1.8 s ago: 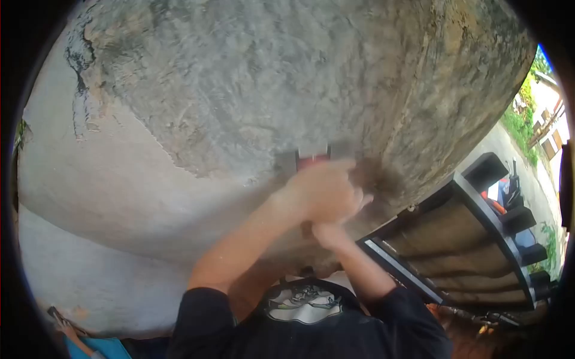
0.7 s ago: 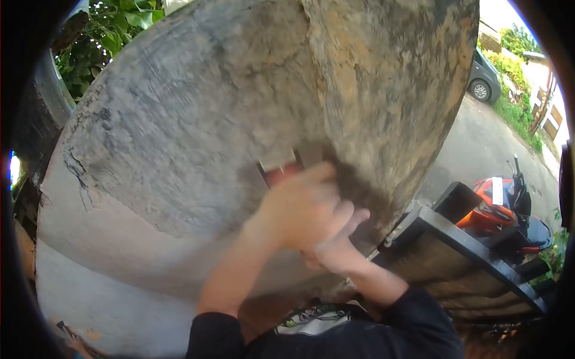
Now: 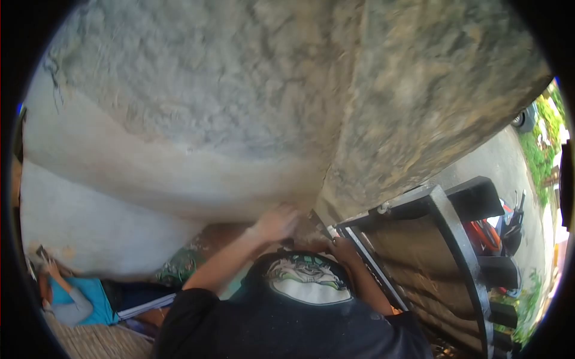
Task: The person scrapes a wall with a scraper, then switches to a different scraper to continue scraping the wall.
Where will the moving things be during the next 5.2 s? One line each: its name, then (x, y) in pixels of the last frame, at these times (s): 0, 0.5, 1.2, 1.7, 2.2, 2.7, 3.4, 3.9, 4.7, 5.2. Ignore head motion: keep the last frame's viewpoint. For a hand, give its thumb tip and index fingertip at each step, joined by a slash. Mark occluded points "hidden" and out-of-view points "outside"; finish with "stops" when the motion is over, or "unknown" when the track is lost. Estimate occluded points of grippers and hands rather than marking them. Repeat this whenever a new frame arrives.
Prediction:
metal scraper with yellow wooden handle: (327, 232) (345, 259) (327, 289) (339, 321) (321, 338) (330, 330) (324, 333) (328, 332) (327, 320) outside
left hand: (296, 224)/(297, 214) (230, 239)/(228, 222) (268, 217)/(268, 216) (212, 298)/(205, 292) (259, 288)/(259, 287) (235, 299)/(233, 298) (244, 287)/(240, 279) (231, 299)/(227, 289) (231, 296)/(225, 282) (272, 321)/(266, 301)
right hand: (325, 242)/(331, 243) (347, 284)/(348, 277) (324, 292)/(328, 291) (334, 325)/(332, 325) (314, 344)/(314, 346) (323, 329)/(323, 327) (322, 338)/(326, 333) (329, 337)/(327, 337) (330, 326)/(335, 325) outside

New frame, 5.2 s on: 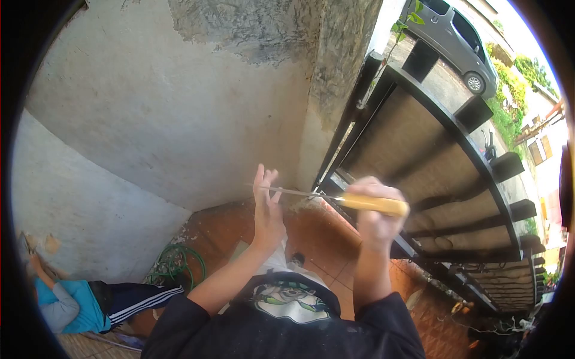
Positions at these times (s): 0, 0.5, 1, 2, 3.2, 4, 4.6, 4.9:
metal scraper with yellow wooden handle: (328, 197) (326, 123) (302, 43) (289, 28) (288, 33) (301, 31) (285, 37) (275, 44)
left hand: (291, 195)/(282, 171) (298, 145)/(295, 136) (239, 144)/(238, 138) (239, 135)/(239, 132) (235, 131)/(236, 130) (234, 131)/(236, 130) (242, 135)/(242, 133) (242, 137)/(242, 135)
right hand: (363, 224)/(360, 186) (371, 87)/(361, 96) (335, 18)/(340, 31) (312, 11)/(314, 20) (306, 31)/(309, 36) (324, 26)/(327, 32) (294, 27)/(301, 38) (263, 43)/(275, 47)

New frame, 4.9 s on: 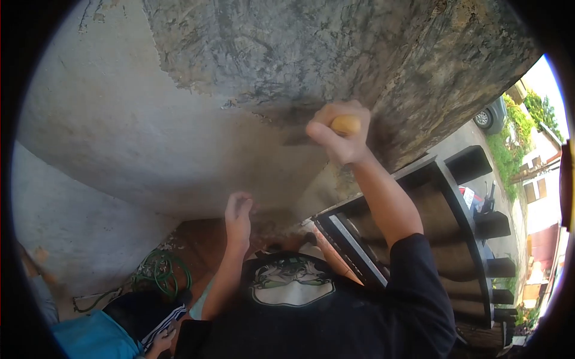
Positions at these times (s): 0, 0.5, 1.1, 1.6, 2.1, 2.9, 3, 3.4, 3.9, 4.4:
metal scraper with yellow wooden handle: (320, 133) (296, 117) (272, 104) (292, 122) (335, 219) (314, 163) (314, 166) (293, 155) (293, 154) (289, 151)
left hand: (250, 204)/(250, 202) (230, 204)/(230, 201) (228, 212)/(228, 209) (231, 215)/(231, 213) (323, 202)/(317, 187) (325, 176)/(322, 166) (323, 176)/(316, 167) (314, 130)/(302, 145) (319, 128)/(303, 149) (319, 128)/(302, 150)
right hand: (303, 128)/(318, 134) (286, 98)/(302, 102) (270, 94)/(287, 103) (323, 110)/(329, 126) (426, 243)/(385, 233) (337, 182)/(331, 169) (332, 179)/(326, 172) (308, 168)/(306, 172) (313, 162)/(320, 174) (309, 162)/(311, 169)

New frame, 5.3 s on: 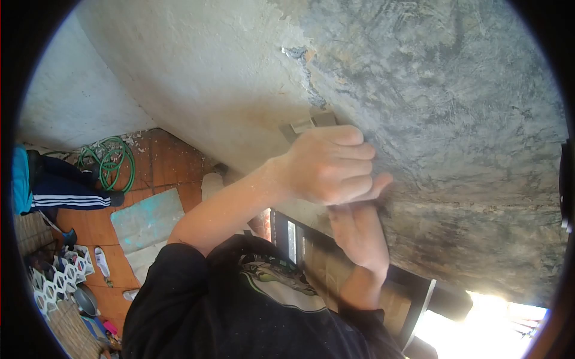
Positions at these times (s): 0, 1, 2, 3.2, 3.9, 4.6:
metal scraper with yellow wooden handle: (322, 171) (317, 167) (314, 170) (308, 164) (300, 157) (307, 166)
left hand: (378, 169)/(340, 182) (374, 167)/(339, 183) (369, 168)/(337, 184) (367, 165)/(334, 181) (362, 158)/(331, 175) (375, 169)/(338, 184)
right hand: (333, 198)/(328, 206) (332, 189)/(325, 190) (327, 196)/(318, 193) (318, 197)/(310, 190) (309, 198)/(304, 172) (313, 207)/(303, 188)

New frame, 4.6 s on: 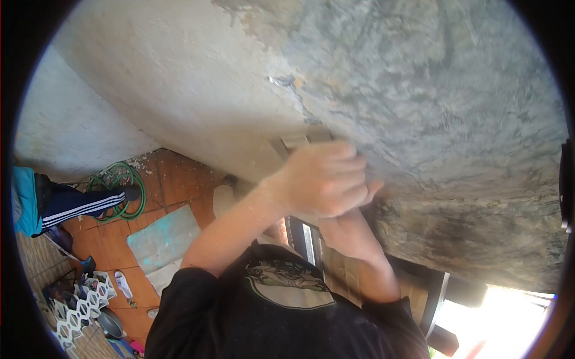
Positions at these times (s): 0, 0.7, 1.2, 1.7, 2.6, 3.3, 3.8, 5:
metal scraper with yellow wooden handle: (312, 178) (301, 172) (304, 174) (299, 173) (326, 206) (314, 183) (311, 177) (317, 176)
left hand: (376, 175)/(342, 194) (365, 171)/(336, 189) (364, 174)/(333, 191) (363, 170)/(332, 186) (384, 216)/(350, 223) (351, 204)/(342, 199) (335, 195)/(322, 191) (346, 198)/(332, 194)
right hand: (323, 214)/(311, 197) (313, 218)/(308, 209) (312, 213)/(302, 201) (307, 218)/(299, 204) (327, 239)/(316, 227) (295, 206)/(283, 207) (291, 181)/(280, 173) (294, 181)/(289, 171)

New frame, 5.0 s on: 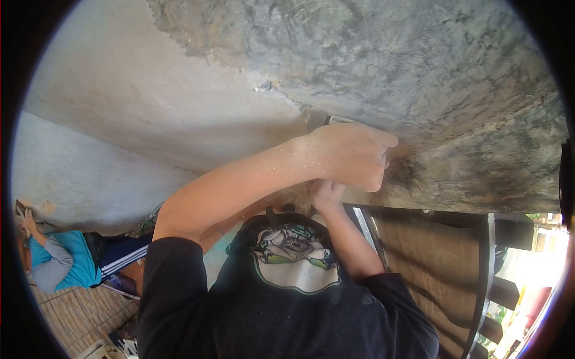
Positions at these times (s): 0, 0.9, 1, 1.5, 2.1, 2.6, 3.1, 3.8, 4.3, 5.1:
left hand: (367, 166)/(352, 166) (365, 168)/(355, 166) (370, 164)/(359, 162) (373, 168)/(360, 165) (376, 165)/(367, 162) (371, 171)/(356, 170) (370, 174)/(358, 170) (376, 168)/(362, 166) (375, 169)/(360, 166) (372, 171)/(357, 167)

